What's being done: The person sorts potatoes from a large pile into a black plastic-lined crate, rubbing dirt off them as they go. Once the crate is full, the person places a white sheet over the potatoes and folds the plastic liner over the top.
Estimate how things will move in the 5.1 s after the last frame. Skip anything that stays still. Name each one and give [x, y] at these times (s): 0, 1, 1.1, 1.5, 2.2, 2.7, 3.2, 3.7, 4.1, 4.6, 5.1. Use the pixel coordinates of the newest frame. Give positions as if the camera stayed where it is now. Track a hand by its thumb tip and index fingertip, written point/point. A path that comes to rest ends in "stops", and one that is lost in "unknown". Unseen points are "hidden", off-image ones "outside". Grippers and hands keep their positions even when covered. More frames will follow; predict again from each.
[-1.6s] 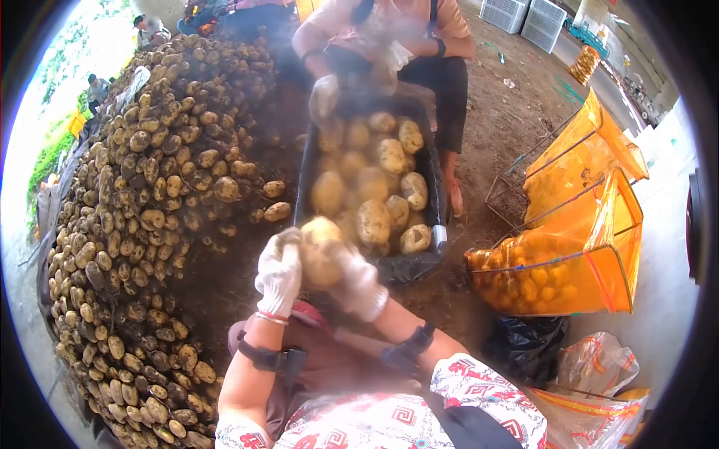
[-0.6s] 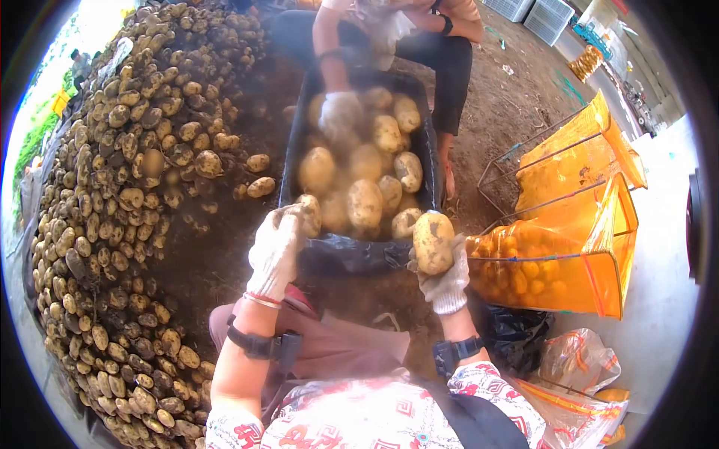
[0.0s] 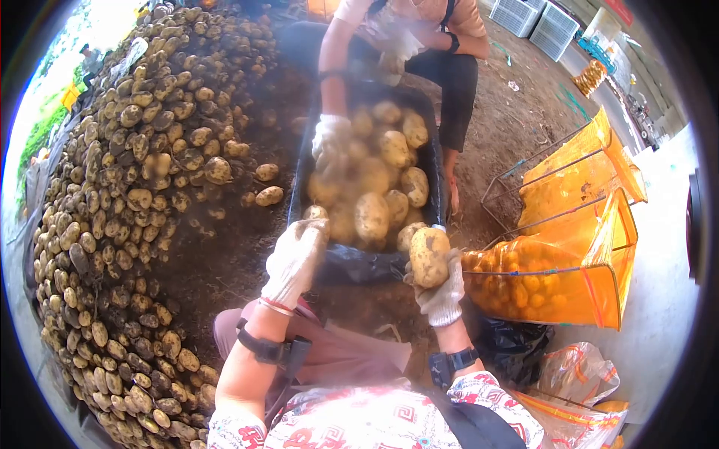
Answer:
large yellow potato: [429, 257] [335, 238] [335, 237] [353, 164] [345, 144] [345, 144] [345, 144] [339, 110] [330, 117] [332, 124] [332, 124]
left hand: [318, 224]/[319, 227] [321, 229]/[319, 231] [322, 228]/[317, 227] [329, 229]/[329, 224] [351, 231]/[351, 219] [350, 218]/[344, 204] [387, 233]/[385, 219] [373, 226]/[372, 221] [362, 222]/[360, 214] [369, 220]/[370, 219] [363, 220]/[363, 218]
right hand: [458, 249]/[426, 243] [324, 264]/[352, 220] [323, 267]/[353, 216] [341, 182]/[378, 160] [353, 162]/[375, 135] [321, 120]/[333, 107] [357, 145]/[381, 122] [317, 118]/[347, 107] [324, 129]/[343, 111] [400, 220]/[408, 196] [384, 140]/[385, 141]

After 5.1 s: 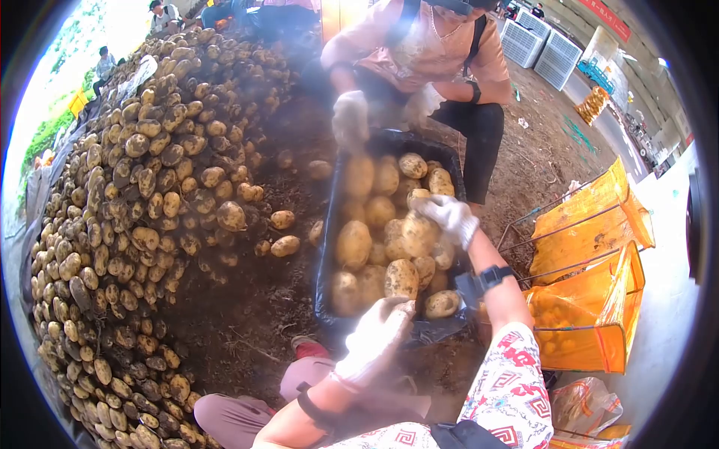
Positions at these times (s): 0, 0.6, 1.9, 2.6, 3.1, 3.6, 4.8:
black plastic crate liner: [393, 238] [393, 238] [393, 238] [393, 238] [389, 240] [402, 255] [382, 251]
left hand: [411, 309]/[405, 300] [424, 318]/[418, 305] [344, 255]/[324, 252] [341, 254]/[324, 253] [306, 287]/[312, 286] [297, 282]/[311, 283] [275, 271]/[281, 265]
right hand: [419, 206]/[416, 204] [358, 210]/[373, 188] [363, 152]/[360, 133] [441, 170]/[451, 161] [438, 317]/[430, 314] [503, 300]/[496, 303] [456, 302]/[460, 277]

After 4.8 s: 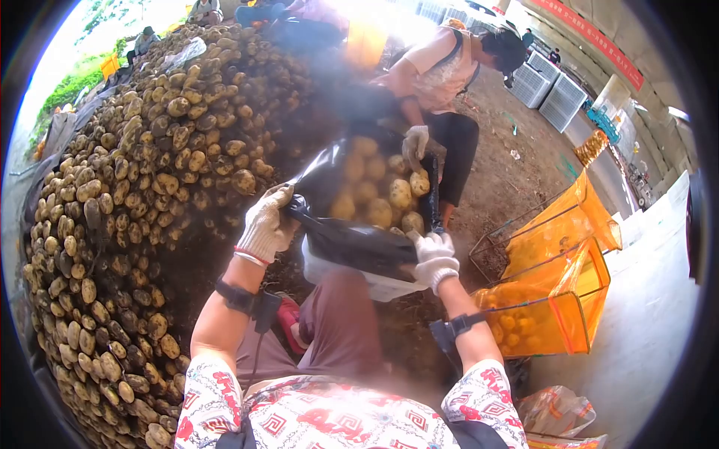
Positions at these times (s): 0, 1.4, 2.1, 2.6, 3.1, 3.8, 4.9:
black plastic crate liner: [362, 216] [397, 222] [378, 221] [388, 220] [381, 227] [379, 227] [373, 196]
left hand: [282, 188]/[287, 185] [335, 234]/[340, 224] [303, 235]/[312, 227] [344, 286]/[352, 272] [310, 275]/[307, 255] [309, 228]/[307, 222] [358, 137]/[356, 121]
right hand: [416, 257]/[421, 236] [497, 237]/[512, 228] [455, 242]/[461, 240] [364, 288]/[348, 242] [460, 258]/[454, 251] [457, 247]/[458, 241] [372, 253]/[385, 226]

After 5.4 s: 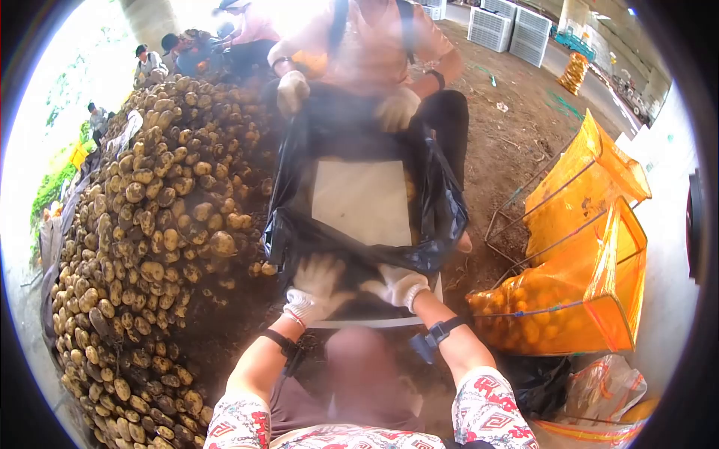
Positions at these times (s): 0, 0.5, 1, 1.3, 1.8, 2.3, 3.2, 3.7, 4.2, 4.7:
black plastic crate liner: [362, 224] [354, 237] [359, 243] [360, 234] [355, 235] [368, 242] [353, 243] [368, 237] stops
left hand: [347, 294]/[341, 263] [346, 290]/[341, 258] [348, 286]/[340, 256] [349, 263]/[335, 231] [349, 263]/[335, 227] [350, 261]/[335, 227] [350, 295]/[335, 259] [363, 241]/[347, 215] [366, 237]/[346, 215] [366, 234]/[343, 216]
right hand: [365, 286]/[376, 263] [384, 223]/[397, 202] [414, 214]/[426, 204] [366, 260]/[363, 235] [377, 273]/[376, 251] [425, 276]/[441, 283] stops

